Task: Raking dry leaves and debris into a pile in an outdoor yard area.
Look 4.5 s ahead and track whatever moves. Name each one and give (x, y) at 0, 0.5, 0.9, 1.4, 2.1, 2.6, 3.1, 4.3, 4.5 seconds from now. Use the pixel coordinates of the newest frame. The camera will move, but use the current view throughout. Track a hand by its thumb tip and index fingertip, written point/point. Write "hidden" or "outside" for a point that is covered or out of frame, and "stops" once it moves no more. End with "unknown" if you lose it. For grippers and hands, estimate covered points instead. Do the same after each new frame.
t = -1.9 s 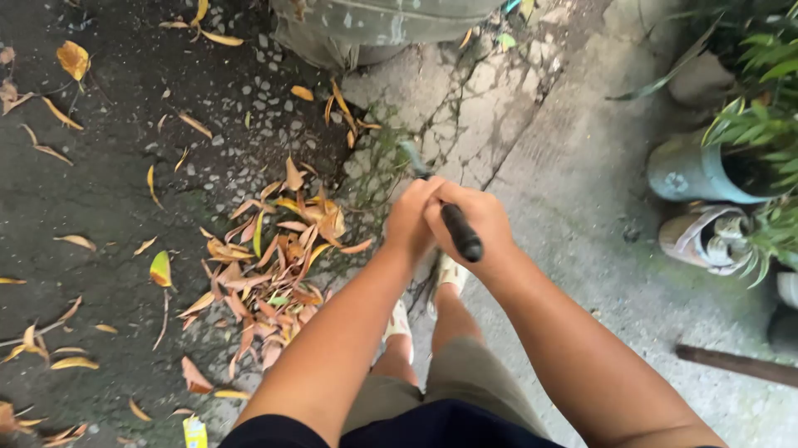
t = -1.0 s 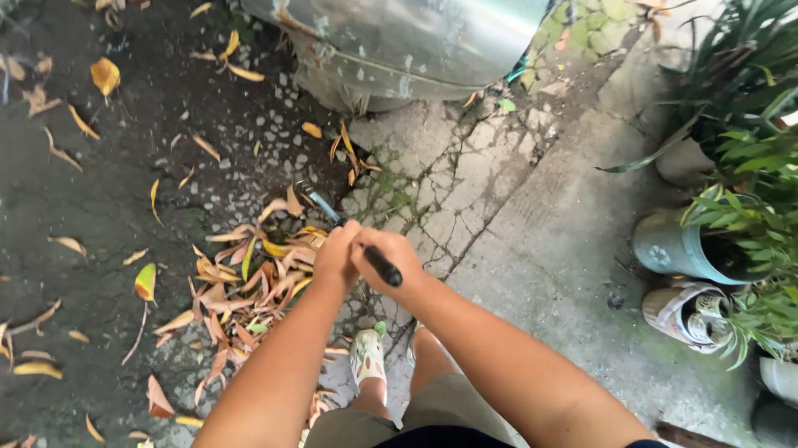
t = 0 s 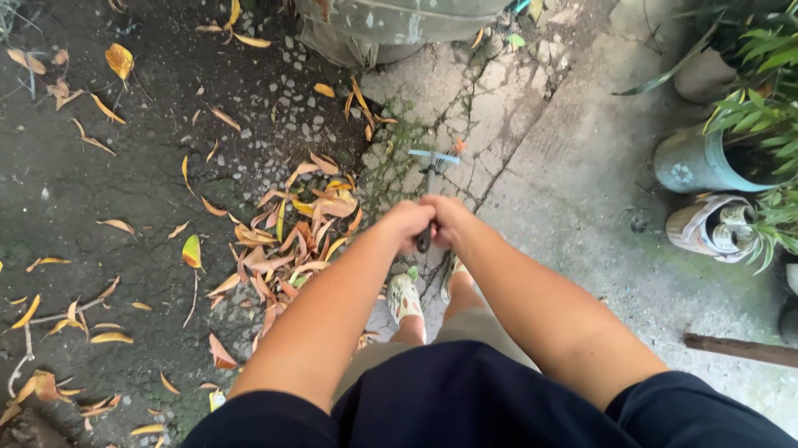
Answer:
metal fan rake with black grip: (430, 189) (475, 145) (514, 119) (526, 81) (511, 118) (516, 74) (525, 104) (513, 98) (490, 124)
left hand: (435, 214)/(438, 219) (479, 194)/(480, 198) (517, 169)/(517, 179) (513, 156)/(505, 160) (501, 153)/(495, 163) (494, 149)/(488, 158) (500, 139)/(495, 149) (509, 139)/(505, 153) (497, 143)/(500, 164)
right hand: (422, 201)/(423, 205) (463, 176)/(461, 179) (521, 147)/(521, 152) (536, 99)/(533, 95) (533, 152)/(524, 145) (530, 97)/(526, 89) (543, 133)/(539, 127) (523, 120)/(520, 118) (497, 145)/(495, 146)

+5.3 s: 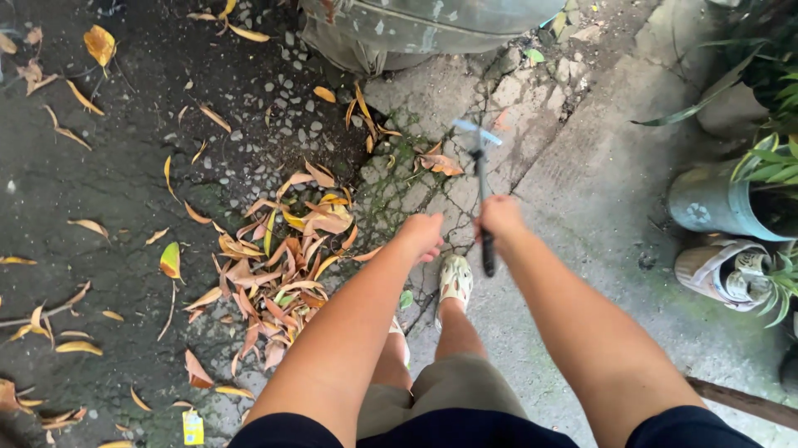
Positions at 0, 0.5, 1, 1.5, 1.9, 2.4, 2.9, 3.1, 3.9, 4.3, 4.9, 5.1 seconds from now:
metal fan rake with black grip: (481, 180) (436, 230) (584, 181) (606, 106) (592, 144) (598, 150) (528, 200) (532, 177) (542, 227) (579, 217) (404, 262) (344, 271)
left hand: (439, 216)/(441, 233) (440, 225)/(441, 246) (575, 200)/(571, 225) (593, 152)/(588, 165) (574, 157)/(570, 170) (562, 171)/(557, 187) (517, 191)/(512, 216) (507, 185)/(499, 217) (527, 232)/(520, 257) (528, 238)/(516, 263) (409, 245)/(406, 267) (364, 264)/(366, 276)
right hand: (485, 203)/(484, 202) (460, 263)/(453, 263) (568, 206)/(572, 202) (594, 131)/(595, 129) (591, 177)/(591, 170) (593, 179)/(594, 172) (544, 236)/(539, 227) (535, 210)/(532, 205) (548, 266)/(544, 257) (568, 234)/(572, 232) (396, 272)/(400, 273) (353, 293)/(353, 304)

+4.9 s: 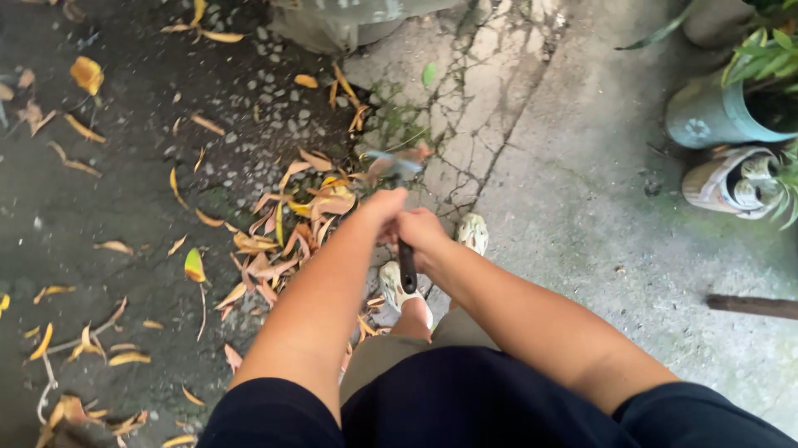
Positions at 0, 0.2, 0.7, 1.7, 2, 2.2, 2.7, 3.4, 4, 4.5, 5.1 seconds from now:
metal fan rake with black grip: (400, 209) (345, 225) (408, 170) (397, 166) (385, 185) (360, 205) (328, 217) (299, 128) (232, 116) (149, 179) (192, 155)
pile of dry leaves: (289, 236) (277, 241) (282, 253) (282, 253) (282, 253) (282, 253) (282, 253) (282, 253) (282, 253) (255, 222) (261, 229)
left hand: (404, 195)/(404, 217) (364, 220)/(368, 230) (406, 186)/(414, 194) (399, 182)/(408, 191) (398, 205)/(411, 217) (370, 220)/(385, 238) (341, 242)/(354, 247) (291, 170)/(292, 144) (205, 161)/(238, 136) (141, 216)/(154, 218) (160, 182)/(190, 184)
right hand: (392, 217)/(396, 217) (354, 240)/(356, 249) (415, 194)/(416, 199) (415, 188)/(415, 189) (401, 203)/(402, 209) (372, 220)/(374, 230) (334, 226)/(337, 239) (299, 159)/(312, 147) (228, 151)/(235, 144) (118, 223)/(135, 210) (175, 188)/(175, 182)

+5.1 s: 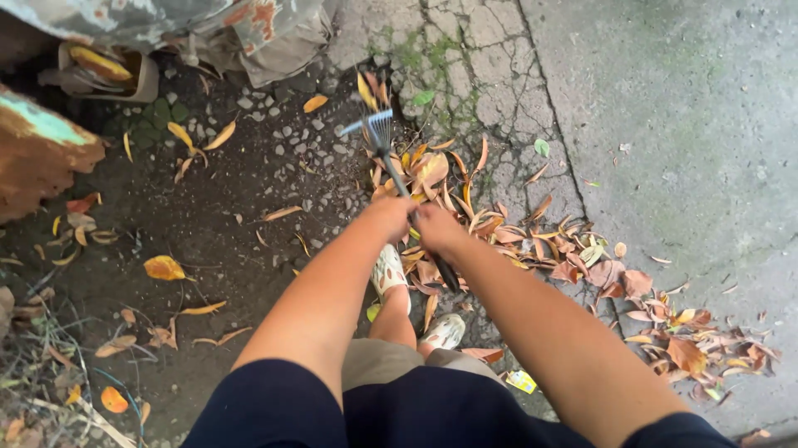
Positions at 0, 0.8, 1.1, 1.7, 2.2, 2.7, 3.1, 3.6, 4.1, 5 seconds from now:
metal fan rake with black grip: (400, 184) (429, 215) (456, 213) (501, 268) (581, 340) (617, 270) (547, 313) (515, 433) (634, 334) (638, 334)
pile of dry leaves: (461, 212) (459, 213) (480, 225) (501, 252) (539, 292) (530, 283) (486, 265) (455, 287) (464, 250) (464, 250)
left hand: (402, 228)/(418, 210) (434, 244)/(448, 247) (474, 242)/(474, 248) (508, 315)/(512, 311) (580, 376)/(584, 377) (583, 313)/(612, 294) (517, 367)/(543, 363) (498, 447)/outside (603, 378)/(614, 367) (620, 386)/(634, 368)
right hand: (419, 220)/(410, 218) (457, 260)/(438, 240) (482, 268)/(474, 257) (520, 319)/(508, 312) (595, 413)/(588, 381) (593, 289)/(584, 288) (529, 347)/(523, 344) outside (595, 387)/(601, 365) (599, 359)/(604, 341)

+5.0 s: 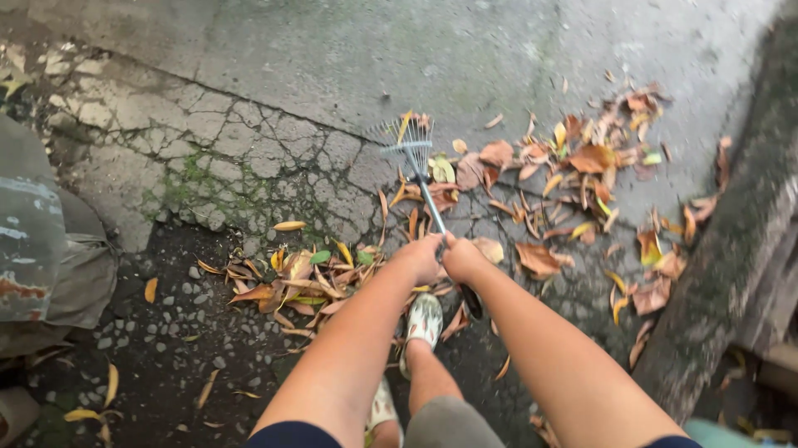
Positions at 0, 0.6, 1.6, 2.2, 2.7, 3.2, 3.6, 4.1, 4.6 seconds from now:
metal fan rake with black grip: (434, 209) (503, 391) (574, 180) (559, 327) (589, 396) (625, 426) (672, 378) (740, 328) (716, 224)
pile of dry leaves: (312, 280) (352, 314) (434, 265) (434, 308) (456, 357) (448, 289) stops
left hand: (440, 263)/(444, 237) (505, 408)/(515, 409) (576, 240)/(579, 223) (547, 387)/(560, 370) (554, 434)/(592, 416) outside/(624, 436) (631, 415)/(678, 398) (697, 399)/(739, 366) (686, 291)/(715, 261)
right hand: (447, 252)/(444, 234) outside/(511, 425) (568, 219)/(566, 215) (573, 400)/(573, 371) outside outside (694, 423)/(678, 420) (753, 402)/(724, 376) (733, 305)/(713, 272)

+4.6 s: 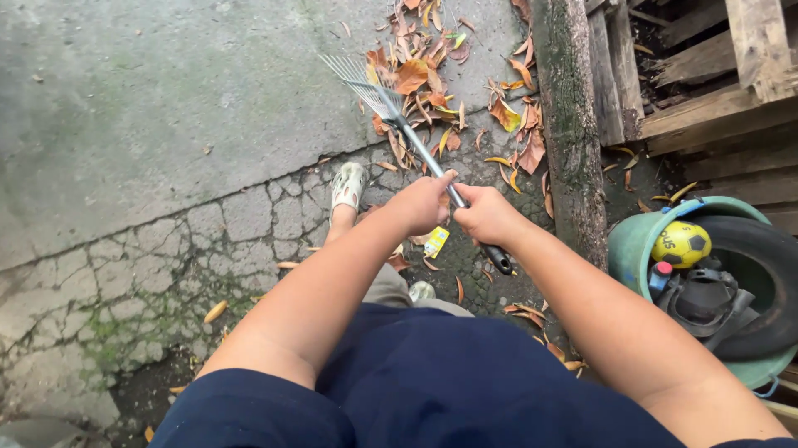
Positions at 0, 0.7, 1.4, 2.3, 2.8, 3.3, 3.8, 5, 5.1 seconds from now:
metal fan rake with black grip: (421, 152) outside (410, 80) (411, 13) outside (424, 8) (434, 162) outside outside
pile of dry leaves: (393, 255) (393, 255) (395, 162) (397, 241) (397, 241) (390, 121) (375, 195) (473, 21) (473, 21)
left hand: (442, 211)/(450, 171) outside (431, 138)/(437, 108) (428, 71)/(428, 66) outside (426, 68)/(438, 53) (422, 223)/(441, 213) outside outside
right hand: (456, 213)/(439, 192) outside (418, 120)/(432, 113) (428, 85)/(422, 72) outside (426, 44)/(431, 38) (429, 214)/(436, 204) outside outside

